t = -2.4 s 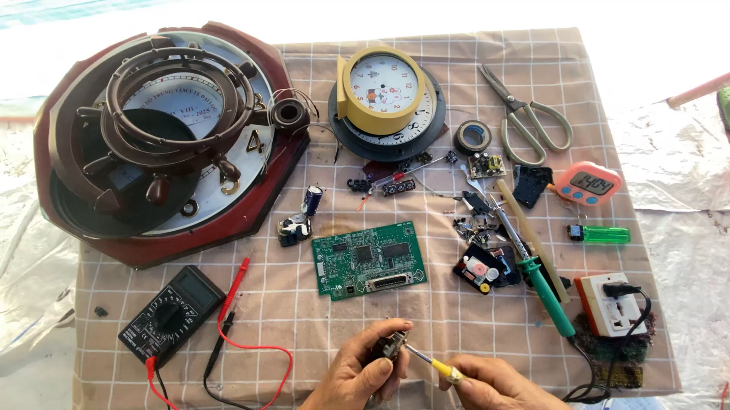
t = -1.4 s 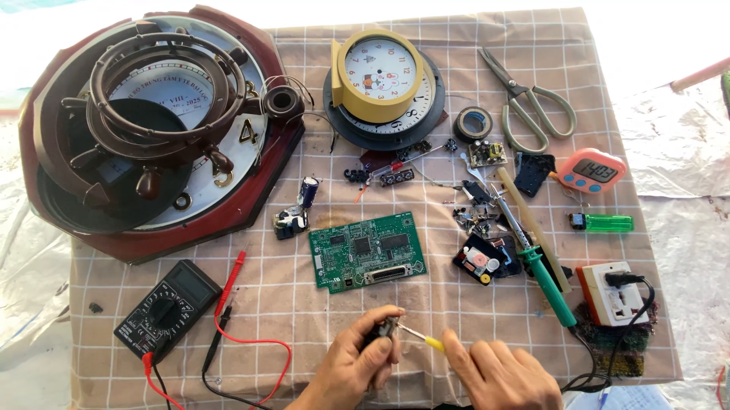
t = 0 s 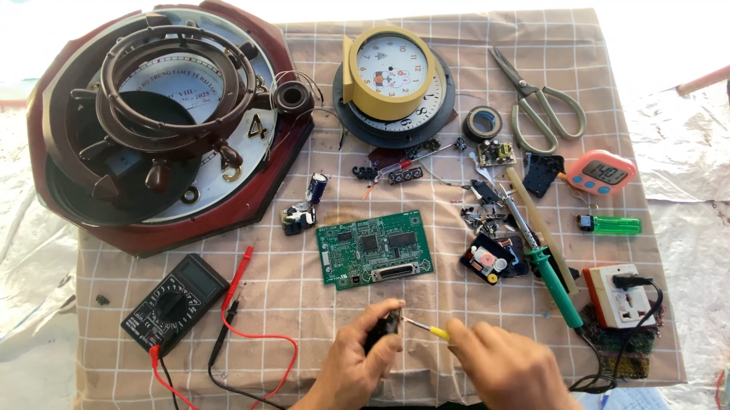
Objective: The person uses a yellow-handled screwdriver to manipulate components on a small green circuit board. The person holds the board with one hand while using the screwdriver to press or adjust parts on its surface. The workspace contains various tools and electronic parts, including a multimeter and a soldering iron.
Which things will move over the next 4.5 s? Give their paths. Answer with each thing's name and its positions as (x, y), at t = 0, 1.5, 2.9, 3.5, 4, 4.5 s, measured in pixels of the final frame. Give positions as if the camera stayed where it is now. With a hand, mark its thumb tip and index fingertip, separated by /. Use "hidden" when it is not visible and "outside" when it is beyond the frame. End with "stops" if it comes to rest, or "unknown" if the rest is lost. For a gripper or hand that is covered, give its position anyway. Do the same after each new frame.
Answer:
small narrow green circuit board: (384, 328) (378, 331) (371, 330) (378, 328) (377, 327) (389, 343)
left hand: (399, 341)/(405, 306) (394, 346)/(400, 310) (389, 343)/(393, 307) (393, 344)/(400, 310) (391, 340)/(399, 303) (404, 363)/(404, 315)
right hand: (460, 346)/(452, 319) (468, 347)/(455, 321) (453, 343)/(454, 342) (461, 335)/(461, 333) (454, 340)/(452, 329) (418, 336)/(407, 331)

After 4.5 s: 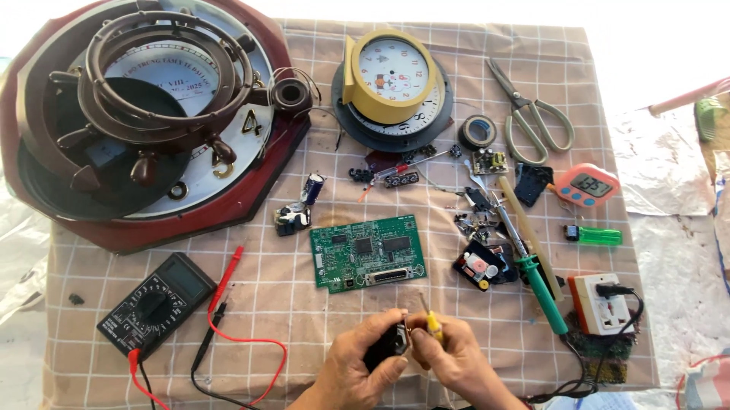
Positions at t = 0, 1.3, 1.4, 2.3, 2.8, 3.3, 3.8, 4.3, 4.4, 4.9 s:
yellow-handled screwdriver: (433, 325) (403, 343) (423, 328) (423, 343) (448, 330) (427, 375) (424, 383) (418, 380) (420, 383) (404, 368)
small narrow green circuit board: (389, 344) (378, 361) (374, 357) (379, 358) (366, 353) (368, 362) (388, 360) (379, 350) (381, 356) (371, 341)
left hand: (404, 364)/(404, 315) (384, 343)/(401, 325) (380, 337)/(396, 317) (386, 342)/(400, 319) (359, 319)/(385, 299) (363, 334)/(386, 308) (401, 376)/(405, 330) (389, 362)/(395, 326) (395, 372)/(399, 329) (384, 344)/(391, 323)
right hand: (414, 337)/(402, 331) (401, 336)/(403, 337) (412, 335)/(412, 318) (422, 345)/(421, 340) (450, 347)/(444, 319) (448, 393)/(436, 364) (435, 388)/(423, 405) (421, 404)/(433, 382) (423, 404)/(419, 398) (425, 359)/(438, 367)

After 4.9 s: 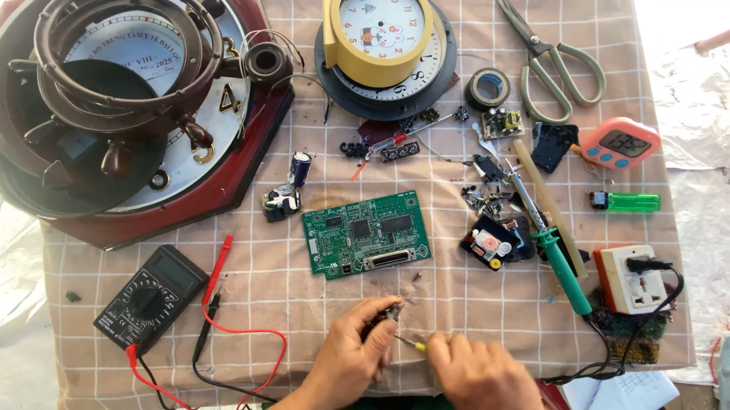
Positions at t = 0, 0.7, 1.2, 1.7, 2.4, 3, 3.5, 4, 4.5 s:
yellow-handled screwdriver: (420, 347) (424, 343) (439, 374) (444, 351) (439, 353) (446, 378) (436, 347) (435, 338) (427, 338)
small narrow green circuit board: (382, 322) (386, 321) (400, 367) (380, 339) (392, 324) (409, 358) (396, 320) (385, 329) (386, 323)
left hand: (396, 327)/(404, 303) (400, 330)/(405, 300) (414, 389)/(420, 341) (379, 316)/(398, 290) (398, 337)/(409, 297) (421, 379)/(428, 333) (413, 331)/(418, 292) (389, 321)/(400, 292) (405, 329)/(399, 273)
right hand: (442, 338)/(456, 346) (449, 342)/(449, 329) (449, 391)/(447, 409) (465, 375)/(447, 342) (454, 372)/(443, 344) (451, 387)/outside (457, 364)/(432, 349) (446, 341)/(455, 330) (446, 347)/(445, 329)

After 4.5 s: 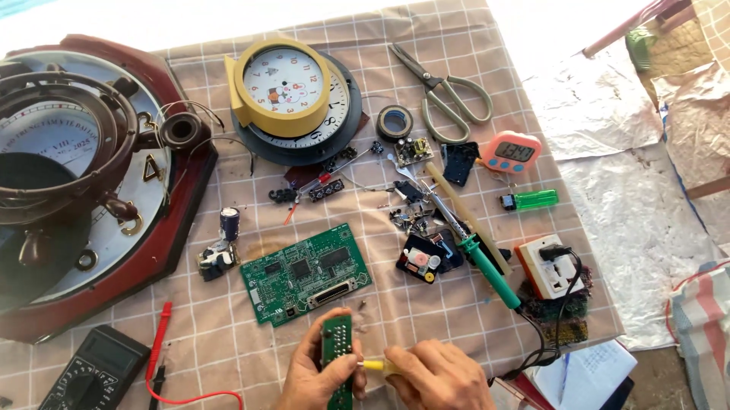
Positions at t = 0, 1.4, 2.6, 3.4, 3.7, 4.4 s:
yellow-handled screwdriver: (376, 366) (439, 368) (423, 351) (417, 339) (417, 340) (411, 342)
small narrow green circuit board: (338, 360) (367, 367) (365, 365) (370, 345) (372, 349) (369, 358)
left hand: (356, 363)/(344, 308) (355, 352)/(372, 308) (352, 327)/(373, 300) (353, 322)/(371, 291) stops
right hand: (396, 370)/(391, 353) (491, 384)/(495, 375) (463, 359)/(464, 356) (456, 358)/(463, 335) (463, 345)/(464, 346) (446, 353)/(455, 341)

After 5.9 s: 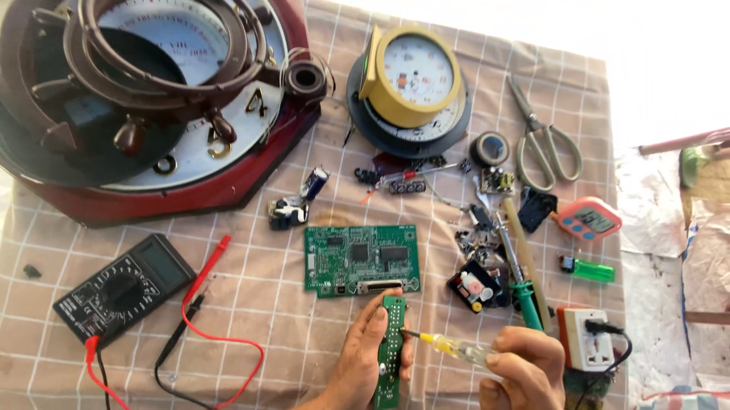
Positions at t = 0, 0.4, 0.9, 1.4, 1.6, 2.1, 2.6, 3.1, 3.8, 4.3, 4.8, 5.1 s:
yellow-handled screwdriver: (447, 346) (453, 351) (450, 341) (456, 346) (497, 361) (481, 374) (465, 388) (448, 403) (427, 392) (430, 409) (412, 406) (443, 390)
small narrow green circuit board: (390, 351) (393, 353) (395, 353) (397, 354) (391, 350) (393, 353) (374, 343) (391, 353) (394, 354) (398, 362) (401, 372) (377, 343)
left hand: (385, 313)/(402, 291) (388, 318)/(406, 295) (390, 315)/(405, 295) (395, 315)/(414, 296) (387, 311)/(404, 288) (395, 328)/(407, 296) (366, 313)/(381, 283) (385, 311)/(406, 293) (387, 314)/(407, 293) (395, 315)/(416, 306) (399, 324)/(416, 328) (373, 311)/(385, 286)
right hand: (479, 373)/(493, 360) (491, 375)/(513, 358) (482, 361)/(490, 351) (494, 364)/(510, 358) (572, 396)/(584, 381) (412, 340)/(407, 326) (437, 317)/(434, 291) outside outside outside outside (477, 399)/(478, 390)

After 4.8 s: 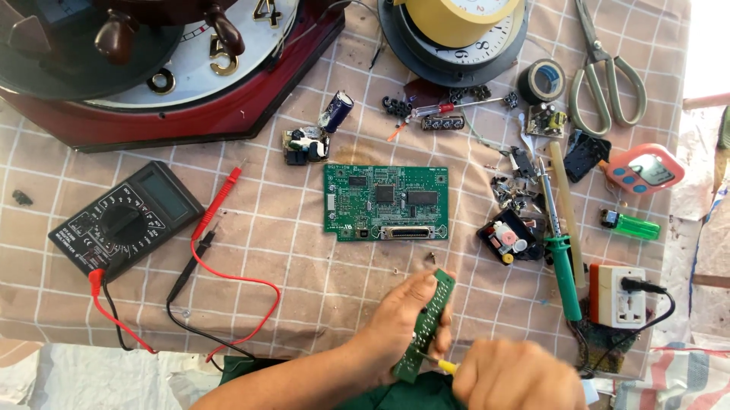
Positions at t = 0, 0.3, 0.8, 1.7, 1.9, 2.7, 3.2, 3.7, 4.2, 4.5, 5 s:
yellow-handled screwdriver: (448, 367) (472, 347) (468, 348) (442, 351) (440, 358) (434, 347) (443, 340) (444, 343) (449, 345) stops
small narrow green circuit board: (425, 325) (404, 295) (404, 284) (411, 280) (419, 300) (399, 276) (400, 289) (392, 289) (399, 294) stops
left hand: (426, 275)/(443, 280) (402, 261)/(416, 235) (407, 270)/(422, 237) (416, 298)/(432, 253) (429, 321)/(449, 274) (408, 290)/(418, 242) (404, 273)/(416, 234) (387, 252)/(410, 226) (398, 263)/(419, 233) (396, 263)/(418, 233) (405, 272)/(424, 236)
right hand: outside (511, 360)/(512, 350) (494, 385)/(483, 343) (462, 364)/(447, 367) (452, 367)/(447, 388) (450, 368)/(438, 354) (466, 363)/(446, 333) (463, 368)/(448, 348) (469, 369)/(455, 347) (473, 370)/(459, 345) (476, 372)/(460, 348)

